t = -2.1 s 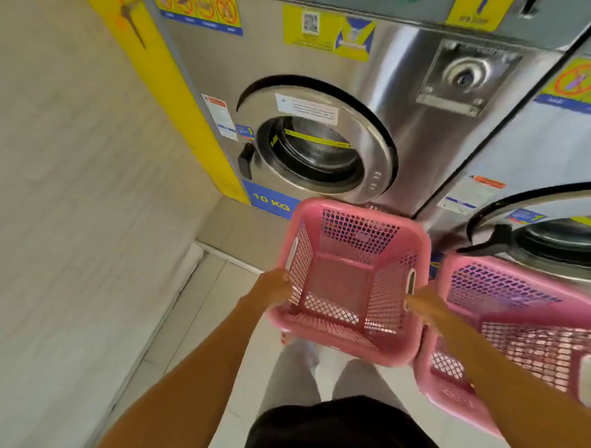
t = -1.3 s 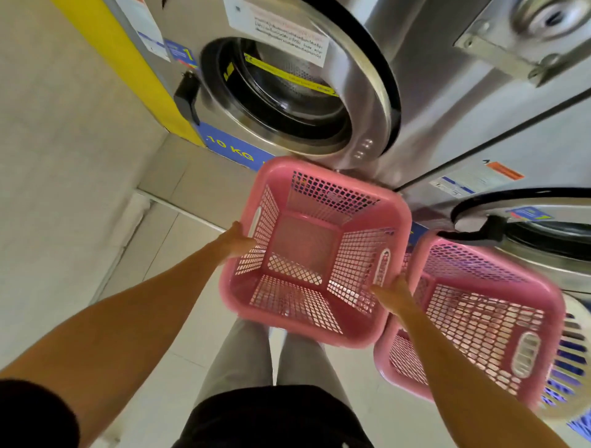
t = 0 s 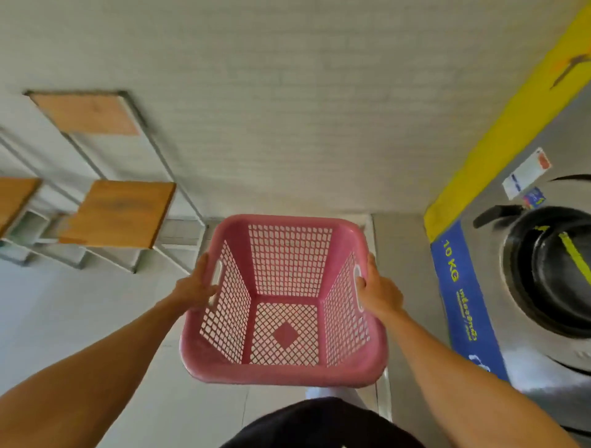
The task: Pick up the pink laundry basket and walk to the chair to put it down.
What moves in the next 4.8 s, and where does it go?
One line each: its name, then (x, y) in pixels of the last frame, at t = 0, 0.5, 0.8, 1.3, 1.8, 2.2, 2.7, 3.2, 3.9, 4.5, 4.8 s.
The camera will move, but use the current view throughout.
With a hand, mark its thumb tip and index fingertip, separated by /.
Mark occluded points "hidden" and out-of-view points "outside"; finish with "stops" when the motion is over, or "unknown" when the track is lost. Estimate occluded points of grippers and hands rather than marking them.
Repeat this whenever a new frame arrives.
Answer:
pink laundry basket: (285, 300) (71, 413) outside outside outside outside outside outside outside outside outside
left hand: (221, 285)/(207, 252) outside outside outside outside outside outside outside outside outside outside
right hand: (361, 273)/(375, 252) (173, 297)/(176, 268) (60, 320)/(41, 289) outside outside outside outside outside outside outside outside

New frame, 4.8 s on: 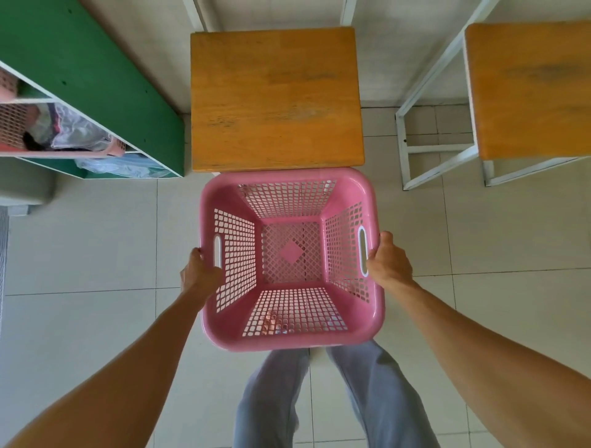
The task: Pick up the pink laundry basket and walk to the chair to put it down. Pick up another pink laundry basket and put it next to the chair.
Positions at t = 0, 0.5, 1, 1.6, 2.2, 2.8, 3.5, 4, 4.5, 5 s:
pink laundry basket: (291, 258) (281, 242) (247, 237) stops
left hand: (213, 269)/(206, 253) (337, 324)/(358, 275) outside outside outside outside outside outside outside outside
right hand: (374, 250)/(380, 243) (394, 322)/(400, 296) outside outside outside outside outside outside outside outside

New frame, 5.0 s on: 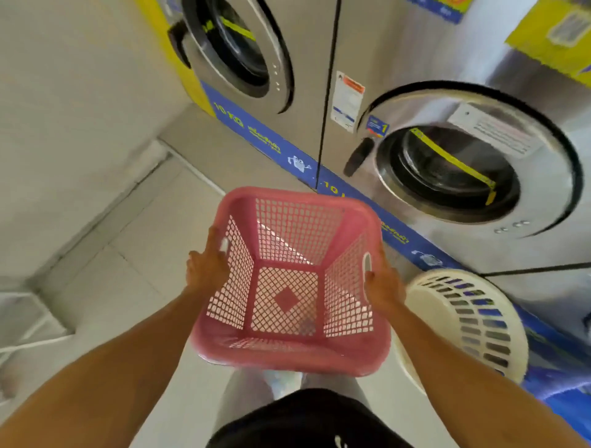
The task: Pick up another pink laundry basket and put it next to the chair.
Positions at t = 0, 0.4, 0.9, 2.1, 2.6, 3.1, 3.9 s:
pink laundry basket: (292, 281) (210, 339) outside outside outside outside outside
left hand: (223, 251)/(211, 224) (94, 378)/(67, 358) outside outside outside outside outside
right hand: (371, 272)/(379, 236) (265, 281)/(252, 249) (51, 439)/(14, 416) outside outside outside outside

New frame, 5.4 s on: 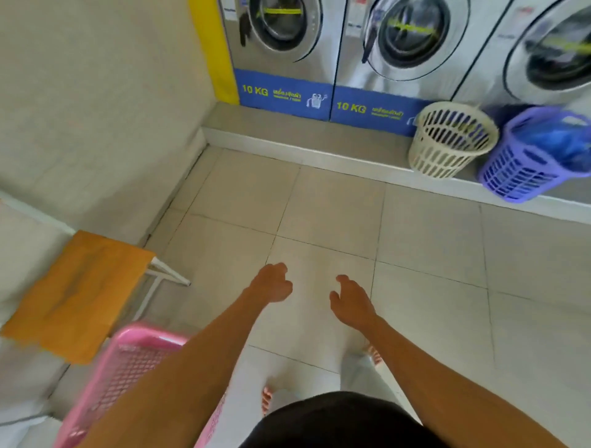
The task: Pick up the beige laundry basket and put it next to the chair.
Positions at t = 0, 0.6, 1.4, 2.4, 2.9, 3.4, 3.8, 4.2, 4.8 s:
round beige laundry basket: (452, 139) (452, 139) (452, 139) (450, 134) (445, 144) (438, 152) (421, 154) (384, 174) (321, 223)
left hand: (285, 284)/(282, 271) (427, 208)/(421, 201) (456, 126)/(449, 129) (443, 127)/(432, 126) (438, 137)/(422, 129) (431, 140)/(410, 134) (421, 160)/(392, 153) (392, 195)/(371, 207) (342, 259)/(332, 273)
right hand: (333, 291)/(338, 276) (493, 240)/(497, 237) (511, 146)/(514, 148) (486, 119)/(486, 122) (485, 124)/(486, 120) (474, 118)/(468, 115) (448, 101)/(436, 96) (404, 114)/(390, 108) (319, 156)/(308, 156)

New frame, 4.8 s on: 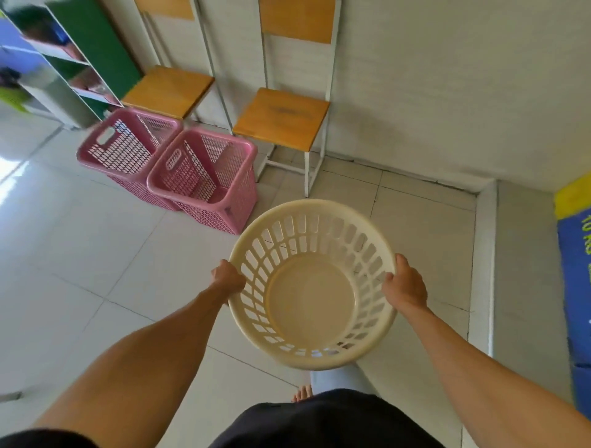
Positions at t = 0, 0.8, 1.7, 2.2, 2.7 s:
round beige laundry basket: (313, 284) (294, 171) (286, 183) (281, 187) (279, 186)
left hand: (241, 281)/(231, 270) (239, 198)/(237, 196) (252, 215)/(247, 215) (253, 219)/(246, 220) (253, 213)/(247, 214)
right hand: (391, 273)/(393, 262) (357, 174)/(359, 171) (330, 188)/(328, 187) (322, 191)/(319, 189) (320, 192)/(320, 190)

